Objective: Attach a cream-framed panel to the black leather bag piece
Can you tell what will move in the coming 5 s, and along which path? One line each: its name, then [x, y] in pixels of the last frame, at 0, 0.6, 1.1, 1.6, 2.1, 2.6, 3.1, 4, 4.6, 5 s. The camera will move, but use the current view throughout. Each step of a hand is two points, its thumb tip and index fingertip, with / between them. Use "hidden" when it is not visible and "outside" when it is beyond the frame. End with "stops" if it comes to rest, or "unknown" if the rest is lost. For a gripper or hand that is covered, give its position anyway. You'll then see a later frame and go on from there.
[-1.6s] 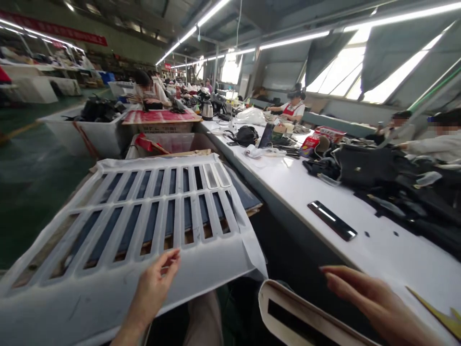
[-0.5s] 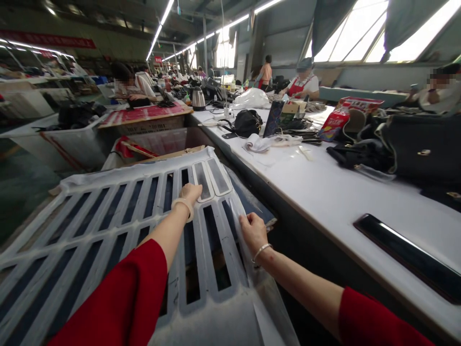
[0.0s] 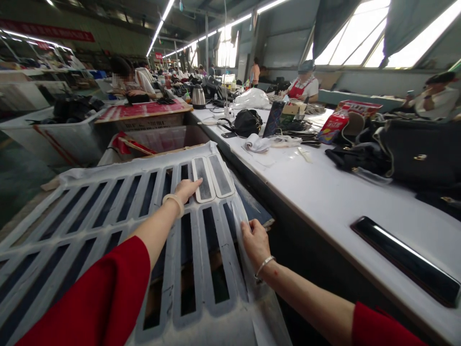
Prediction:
cream-framed grey panel: [201, 180] [201, 180] [167, 151] [175, 181] [310, 290] hidden hidden hidden hidden outside
right hand: [245, 223]/[246, 232] [242, 223]/[246, 234] [239, 225]/[242, 232] [245, 217]/[251, 215] unknown

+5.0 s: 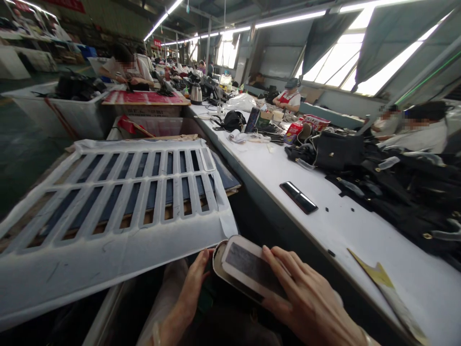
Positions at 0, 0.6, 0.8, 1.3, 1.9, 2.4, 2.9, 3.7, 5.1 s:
cream-framed grey panel: [256, 269] [247, 270] [249, 271] [250, 273] [281, 284] [279, 288] [281, 286] [277, 288] [278, 292]
black leather bag piece with cream rim: [234, 291] [230, 298] [230, 298] [229, 299] [226, 298] [223, 295] [222, 294] [218, 298] [221, 294]
left hand: [207, 251]/[218, 249] [210, 250]/[227, 251] [211, 247]/[229, 248] [213, 247]/[229, 245] [211, 249]/[224, 252] [213, 246]/[225, 248] [219, 239]/[231, 243] [210, 247]/[223, 246] [224, 248]/[229, 247]
right hand: [273, 292]/[265, 250] [260, 289]/[244, 266] [264, 287]/[244, 267] [262, 287]/[244, 274] [234, 271]/[224, 263] [228, 278]/[223, 268] [231, 277]/[224, 265] [226, 275]/[224, 268] [224, 276]/[225, 266]

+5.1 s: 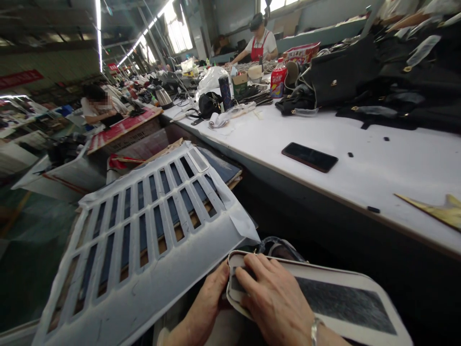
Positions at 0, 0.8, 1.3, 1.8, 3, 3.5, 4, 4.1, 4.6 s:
cream-framed grey panel: [313, 295] [321, 298] [323, 296] [309, 292] [311, 291] [294, 290] [292, 289] [292, 286] [312, 300]
black leather bag piece with cream rim: [241, 324] [251, 327] outside outside outside outside outside outside outside
left hand: [230, 264]/[241, 254] [225, 266]/[238, 255] [231, 268]/[227, 243] [357, 328]/[407, 331] [352, 313]/[398, 322] [346, 324]/[381, 319] [357, 320]/[410, 338] [355, 307]/[407, 317] [362, 277]/[372, 284]
right hand: [244, 294]/[239, 284] [251, 290]/[237, 257] [245, 315]/[246, 288] [383, 281]/[341, 292] [357, 273]/[336, 274] unknown

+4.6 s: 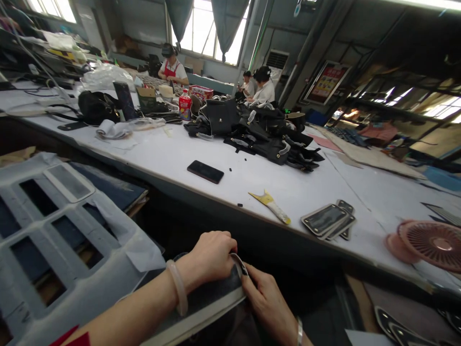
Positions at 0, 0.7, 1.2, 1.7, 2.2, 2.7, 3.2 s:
cream-framed grey panel: [202, 300] [202, 299] [201, 297] [200, 297] [200, 296] [202, 296] [184, 310]
black leather bag piece with cream rim: [227, 327] [228, 326] [229, 325] [229, 320] [228, 317] [224, 316] outside
left hand: [230, 257]/[236, 258] [232, 258]/[243, 264] [232, 259]/[245, 266] [231, 259]/[243, 265] [229, 258]/[242, 266] [224, 262]/[239, 264] [175, 278]/[189, 249]
right hand: [240, 270]/[229, 271] [242, 277]/[235, 270] [242, 259]/[240, 283] [237, 259]/[237, 286] [233, 261]/[239, 289] [226, 259]/[228, 274] [235, 265]/[224, 255]

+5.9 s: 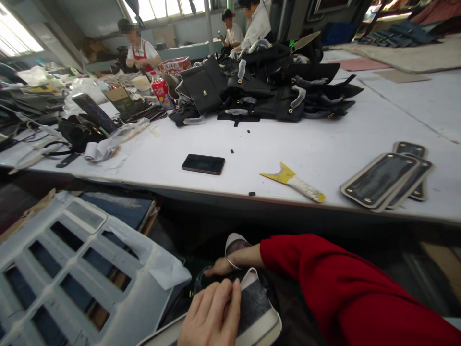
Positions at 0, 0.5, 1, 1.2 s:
cream-framed grey panel: [234, 319] [220, 324] [206, 329] [205, 339]
black leather bag piece with cream rim: [227, 284] [214, 289] [204, 294] [197, 293]

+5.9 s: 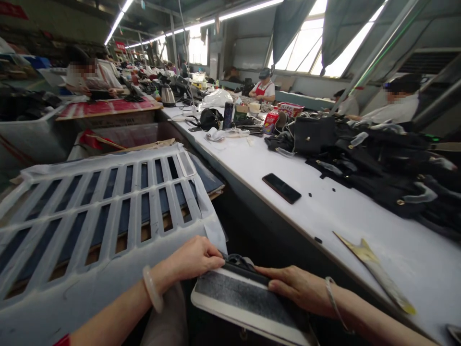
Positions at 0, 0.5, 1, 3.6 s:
cream-framed grey panel: [245, 299] [241, 298] [237, 297] [256, 305]
black leather bag piece with cream rim: [245, 329] [239, 258] [227, 285] [270, 285]
left hand: [220, 262]/[218, 275] [225, 264]/[223, 273] [230, 271]/[231, 268] [297, 332]/[296, 345]
right hand: [267, 282]/[252, 266] [242, 273]/[230, 268] [236, 279]/[230, 273] unknown

